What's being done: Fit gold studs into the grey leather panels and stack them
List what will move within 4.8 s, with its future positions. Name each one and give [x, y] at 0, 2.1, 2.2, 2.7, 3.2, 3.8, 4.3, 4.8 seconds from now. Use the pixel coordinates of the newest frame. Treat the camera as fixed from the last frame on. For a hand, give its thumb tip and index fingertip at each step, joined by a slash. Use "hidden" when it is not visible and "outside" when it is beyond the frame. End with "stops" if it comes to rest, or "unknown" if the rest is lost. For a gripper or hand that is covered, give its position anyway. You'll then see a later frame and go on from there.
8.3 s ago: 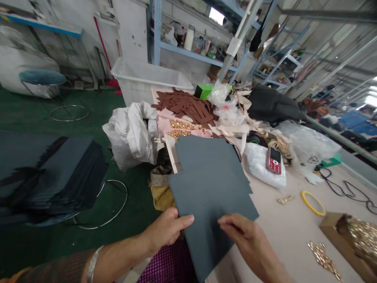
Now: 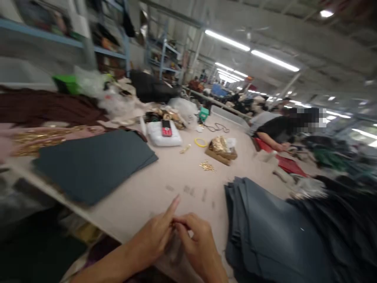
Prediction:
grey leather panel: [95, 164] [95, 164] [100, 163] [113, 208] [117, 212] [172, 196] [179, 196] [178, 195]
left hand: [167, 225]/[176, 197] [82, 217]/[94, 213] [84, 214]/[96, 215] [79, 229]/[93, 221] [87, 230]/[103, 224] [136, 217]/[158, 198] [139, 226]/[162, 203] [143, 226]/[165, 205]
right hand: [178, 224]/[168, 220] [104, 167]/[106, 167] [103, 166]/[106, 170] [119, 212]/[120, 219] [107, 216]/[110, 221] [174, 187]/[169, 192] [209, 171]/[212, 173] [211, 166]/[210, 171]

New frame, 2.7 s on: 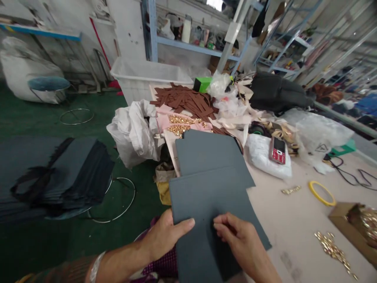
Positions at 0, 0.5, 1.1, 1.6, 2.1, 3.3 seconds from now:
grey leather panel: [215, 219] [216, 225] [279, 264] [273, 258] [278, 261] [273, 271]
left hand: [195, 221]/[197, 214] [195, 223]/[197, 218] [224, 242]/[249, 238] [216, 244]/[245, 242] [220, 250]/[249, 249] [222, 248]/[243, 254]
right hand: [216, 225]/[213, 230] [208, 221]/[206, 225] [287, 253]/[272, 250] [343, 264]/[348, 272] [374, 274]/[362, 278] [251, 245]/[251, 246]

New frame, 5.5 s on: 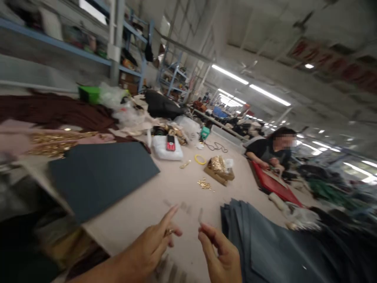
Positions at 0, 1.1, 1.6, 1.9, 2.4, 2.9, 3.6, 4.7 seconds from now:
grey leather panel: [103, 175] [103, 175] [105, 223] [111, 217] [107, 220] [163, 218] [169, 218] [159, 222]
left hand: [160, 242]/[171, 211] [61, 243]/[70, 243] [69, 243]/[88, 241] [73, 239]/[85, 245] unknown
right hand: [198, 236]/[195, 228] [108, 187]/[114, 187] [122, 234]/[119, 242] [102, 224]/[102, 231] [100, 224]/[106, 224] [171, 198]/[169, 200] [208, 190]/[210, 193] [150, 215]/[146, 220]

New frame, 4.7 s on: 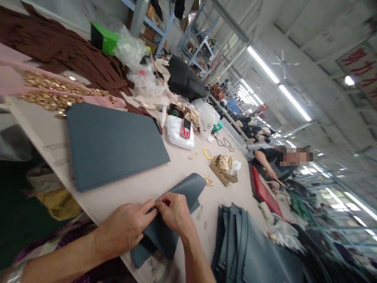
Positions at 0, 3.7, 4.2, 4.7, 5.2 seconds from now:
grey leather panel: [170, 216] [246, 223] [246, 223] [246, 223] hidden
handful of gold studs: hidden [139, 212] [136, 220] [133, 216] hidden
left hand: [133, 228]/[156, 217] [135, 217]/[152, 196] [132, 227]/[152, 198] [111, 230]/[145, 194] [120, 221]/[145, 189]
right hand: [160, 204]/[155, 207] [148, 215]/[137, 213] [141, 219]/[130, 224] [131, 216]/[129, 224] [131, 204]/[131, 211]

